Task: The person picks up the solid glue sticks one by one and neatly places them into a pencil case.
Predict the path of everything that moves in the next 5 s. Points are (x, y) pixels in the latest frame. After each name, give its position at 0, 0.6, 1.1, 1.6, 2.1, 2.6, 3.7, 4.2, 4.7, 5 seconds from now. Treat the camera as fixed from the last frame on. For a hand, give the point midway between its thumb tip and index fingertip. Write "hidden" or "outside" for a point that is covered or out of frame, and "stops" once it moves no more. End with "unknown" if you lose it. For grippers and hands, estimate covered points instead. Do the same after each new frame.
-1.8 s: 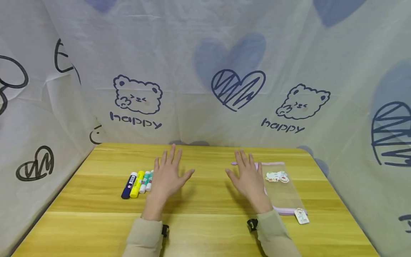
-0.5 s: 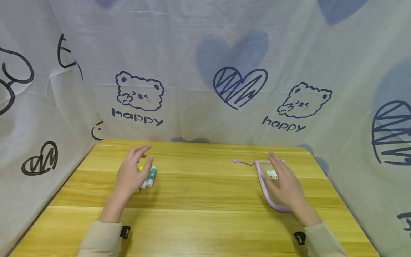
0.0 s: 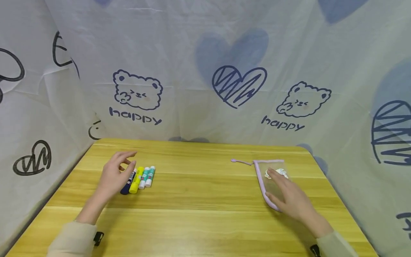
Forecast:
dark blue glue stick: (129, 182) (129, 182) (129, 182) (129, 182) (129, 181) (128, 181) (127, 180) (128, 175) (145, 171) (154, 168)
left hand: (139, 156) (132, 166) (135, 171) (135, 173) (134, 173) (134, 173) (131, 172) (132, 167) (147, 161) (155, 160)
right hand: (263, 179) (262, 193) (261, 196) (261, 195) (261, 194) (265, 191) (274, 183) (277, 181) (277, 178) (278, 177)

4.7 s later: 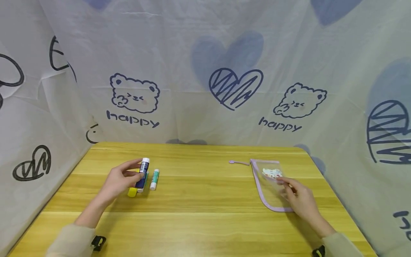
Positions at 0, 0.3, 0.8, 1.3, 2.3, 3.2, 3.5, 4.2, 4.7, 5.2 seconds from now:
dark blue glue stick: (143, 173) (152, 171) (167, 171) (186, 172) (213, 172) (238, 174) (246, 176) (259, 181) (261, 185) (262, 186)
left hand: (145, 164) (153, 163) (168, 162) (184, 164) (210, 164) (235, 166) (242, 168) (254, 173) (256, 177) (256, 180)
right hand: (275, 179) (275, 177) (277, 176) (279, 175) (279, 174) (278, 175) (278, 175) (276, 175) (279, 171) (282, 170)

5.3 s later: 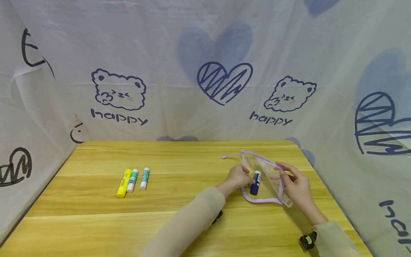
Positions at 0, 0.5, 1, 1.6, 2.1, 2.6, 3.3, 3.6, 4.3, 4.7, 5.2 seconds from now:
dark blue glue stick: (256, 183) (264, 187) (262, 186) (255, 184) stops
left hand: (248, 176) (254, 185) (252, 184) (246, 179) (241, 173) (223, 165) (192, 158) (178, 157) (154, 164) (150, 169) (151, 172)

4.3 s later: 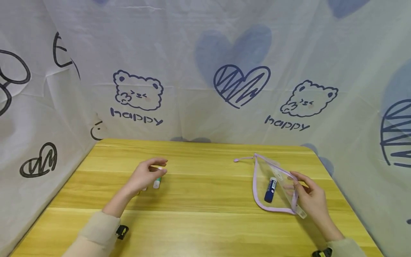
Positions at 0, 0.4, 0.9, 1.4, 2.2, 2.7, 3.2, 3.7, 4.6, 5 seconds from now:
green and white glue stick: (158, 178) (158, 178) (160, 178) (164, 177) (168, 175) (177, 171) (187, 168) (199, 167) (226, 171) (238, 174)
left hand: (168, 164) (164, 168) (164, 172) (169, 174) (171, 171) (178, 166) (187, 164) (198, 163) (223, 167) (235, 168)

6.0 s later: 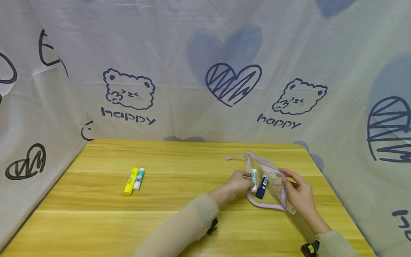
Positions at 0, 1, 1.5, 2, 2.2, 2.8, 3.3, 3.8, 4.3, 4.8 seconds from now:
green and white glue stick: (254, 180) (266, 187) (267, 188) (269, 190) (269, 190) (267, 189) (261, 188) stops
left hand: (249, 178) (261, 184) (262, 187) (263, 190) (262, 190) (261, 189) (258, 187) (255, 181) (244, 175) (228, 168)

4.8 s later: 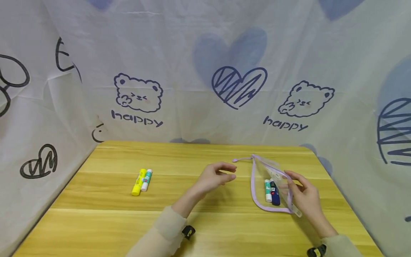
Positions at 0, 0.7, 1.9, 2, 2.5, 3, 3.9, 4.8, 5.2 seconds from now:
yellow glue stick: (139, 182) (139, 182) (139, 182) (139, 182) (139, 182) (139, 182) (138, 181) (136, 178) (138, 171)
left hand: (233, 170) (206, 156) (160, 154) (157, 155) (148, 163) (144, 171) (142, 174) (139, 170) (141, 165)

